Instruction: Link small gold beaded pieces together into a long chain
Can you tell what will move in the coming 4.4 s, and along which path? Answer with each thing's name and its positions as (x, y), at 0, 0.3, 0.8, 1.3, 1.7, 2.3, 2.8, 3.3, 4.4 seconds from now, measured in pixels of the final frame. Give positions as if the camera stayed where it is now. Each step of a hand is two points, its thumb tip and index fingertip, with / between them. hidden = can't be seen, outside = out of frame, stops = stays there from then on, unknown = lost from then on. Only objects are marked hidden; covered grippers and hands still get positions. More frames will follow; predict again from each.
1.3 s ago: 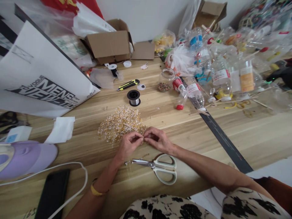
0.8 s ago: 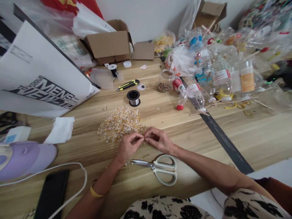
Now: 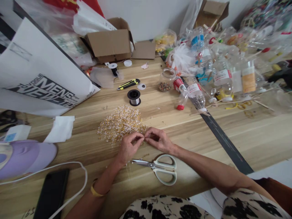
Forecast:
left hand: (144, 138)/(144, 140) (143, 138)/(144, 139) (142, 138)/(144, 140) (143, 138)/(145, 140) (144, 138)/(145, 140) (144, 140)/(144, 138) (143, 139)/(143, 145) (144, 142)/(145, 143) (140, 144)/(142, 147)

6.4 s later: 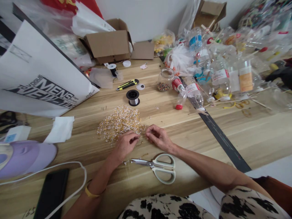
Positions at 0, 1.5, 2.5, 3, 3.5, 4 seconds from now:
left hand: (137, 139)/(141, 139) (142, 143)/(143, 146) (141, 142)/(139, 144) stops
right hand: (146, 134)/(147, 135) (146, 135)/(147, 135) (146, 135)/(147, 136) (147, 135)/(148, 136) (149, 131)/(149, 132) (146, 140)/(145, 141)

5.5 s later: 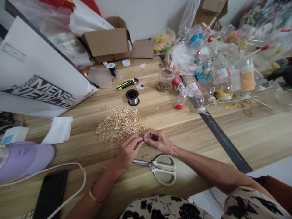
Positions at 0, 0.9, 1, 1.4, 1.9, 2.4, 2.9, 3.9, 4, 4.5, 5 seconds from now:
left hand: (143, 142)/(144, 143) (140, 138)/(140, 139) (139, 138)/(140, 139) (140, 139)/(141, 140) (140, 138)/(141, 138) (140, 138)/(142, 139) (141, 138)/(143, 139) (141, 138)/(143, 139) (141, 138)/(143, 139) (142, 139)/(145, 139) (142, 139)/(146, 140)
right hand: (144, 140)/(146, 141) (149, 131)/(150, 133) (151, 129)/(151, 131) (153, 125)/(152, 127) (151, 131)/(150, 132) (147, 138)/(146, 139) stops

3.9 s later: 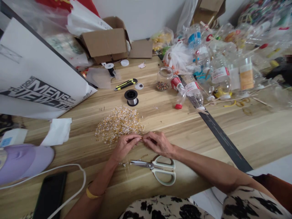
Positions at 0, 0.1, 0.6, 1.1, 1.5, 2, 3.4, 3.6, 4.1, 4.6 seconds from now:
small gold beaded chain piece: (142, 138) (142, 138) (142, 139) (143, 138) (142, 138) (143, 138) (141, 140) (138, 139) (136, 139) (136, 142)
left hand: (140, 139)/(143, 139) (140, 139)/(143, 140) (141, 139)/(144, 139) (142, 139)/(145, 140) (142, 140)/(145, 140) (142, 140)/(145, 140) (141, 141)/(141, 145) (136, 139)/(135, 143) (133, 141)/(133, 145) (134, 143)/(134, 146)
right hand: (145, 140)/(143, 142) (145, 140)/(143, 142) (145, 140)/(144, 141) (145, 140)/(144, 141) (145, 141)/(144, 141) (145, 140)/(144, 141) (144, 142)/(143, 141) (144, 142)/(143, 142) (144, 143)/(143, 143) (142, 148)/(142, 139)

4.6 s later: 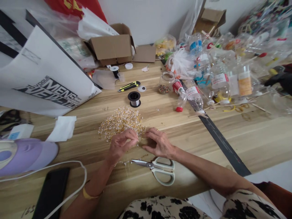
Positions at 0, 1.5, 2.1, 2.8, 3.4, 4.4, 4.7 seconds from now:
small gold beaded chain piece: (138, 141) (144, 142) hidden hidden hidden hidden hidden
left hand: (137, 141)/(137, 144) (143, 142)/(145, 145) (161, 124)/(162, 125) (149, 121)/(150, 122) (128, 125)/(130, 127) (139, 145)/(137, 147) (138, 144)/(136, 148)
right hand: (143, 147)/(143, 138) (145, 143)/(145, 144) (145, 149)/(144, 152) (145, 149)/(145, 151) (145, 148)/(146, 150) (146, 141)/(145, 142) (145, 144)/(144, 146)

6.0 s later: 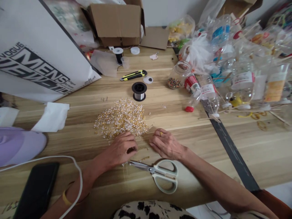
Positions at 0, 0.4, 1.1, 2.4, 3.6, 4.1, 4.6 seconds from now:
left hand: (139, 149)/(135, 153) (141, 145)/(138, 149) (149, 122)/(148, 123) (158, 114)/(155, 110) (146, 125)/(151, 124) (146, 141)/(155, 136) (143, 135)/(153, 127)
right hand: (152, 144)/(153, 147) (158, 134)/(157, 135) (153, 143)/(151, 143) (152, 149)/(152, 148) (156, 139)/(152, 140) stops

